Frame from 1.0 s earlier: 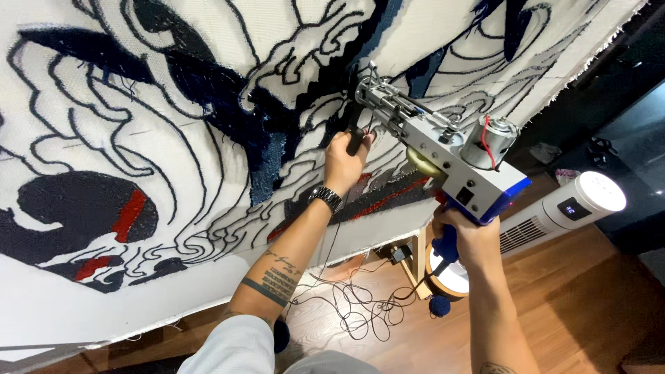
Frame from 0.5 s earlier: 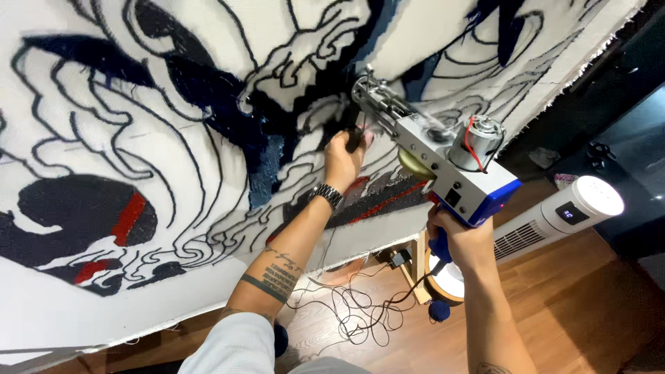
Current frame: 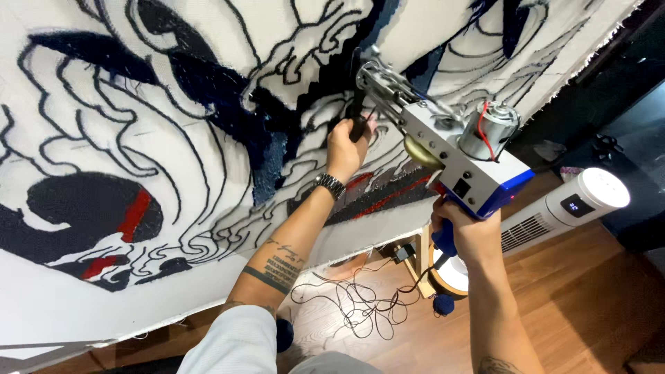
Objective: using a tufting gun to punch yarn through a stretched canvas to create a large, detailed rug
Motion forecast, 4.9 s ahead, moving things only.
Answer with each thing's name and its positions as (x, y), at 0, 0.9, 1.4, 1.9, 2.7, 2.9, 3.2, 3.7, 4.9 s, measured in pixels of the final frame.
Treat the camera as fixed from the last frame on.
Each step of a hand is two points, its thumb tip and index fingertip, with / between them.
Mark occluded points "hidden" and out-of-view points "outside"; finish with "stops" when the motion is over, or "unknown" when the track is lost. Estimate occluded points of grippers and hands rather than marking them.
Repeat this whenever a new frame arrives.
silver and blue tufting gun: (451, 150) (507, 193) (485, 185) (469, 169) (445, 163) (443, 160) (446, 156) (453, 148) (510, 188)
left hand: (378, 125)/(373, 131) (409, 163)/(406, 173) (396, 166)/(390, 175) (394, 159)/(390, 154) (375, 135)/(372, 140) (373, 134)/(371, 134) (376, 129)/(373, 124) (380, 120)/(377, 114) (409, 159)/(405, 170)
right hand: (436, 209)/(434, 202) (499, 263)/(496, 236) (477, 247)/(478, 220) (457, 231)/(461, 209) (430, 213)/(430, 208) (432, 217)/(430, 203) (434, 216)/(431, 200) (440, 211)/(439, 195) (503, 262)/(495, 230)

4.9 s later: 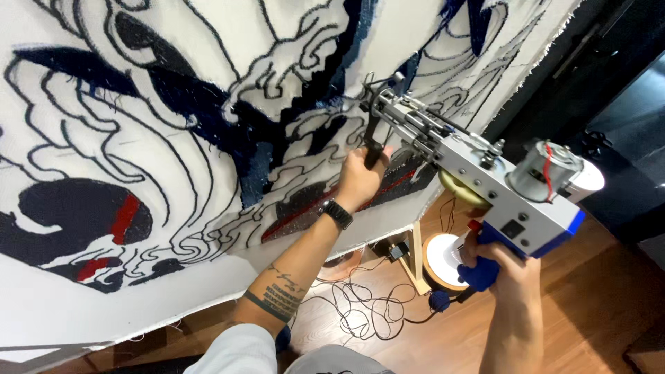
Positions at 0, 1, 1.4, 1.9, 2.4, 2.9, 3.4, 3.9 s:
silver and blue tufting gun: (482, 178) (493, 195) (493, 198) (490, 195) (492, 199) (492, 197) (510, 209) (512, 211)
left hand: (390, 154)/(386, 165) (395, 169)/(393, 158) (389, 173)/(384, 171) (385, 173)/(380, 179) (389, 178)/(383, 182) (401, 176)/(388, 177) (306, 91)/(339, 91) (323, 111)/(325, 87)
right hand: (475, 247)/(468, 218) (487, 258)/(479, 228) (486, 260)/(480, 230) (482, 262)/(476, 229) (484, 263)/(479, 235) (486, 260)/(479, 233) (501, 271)/(497, 244) (506, 277)/(498, 247)

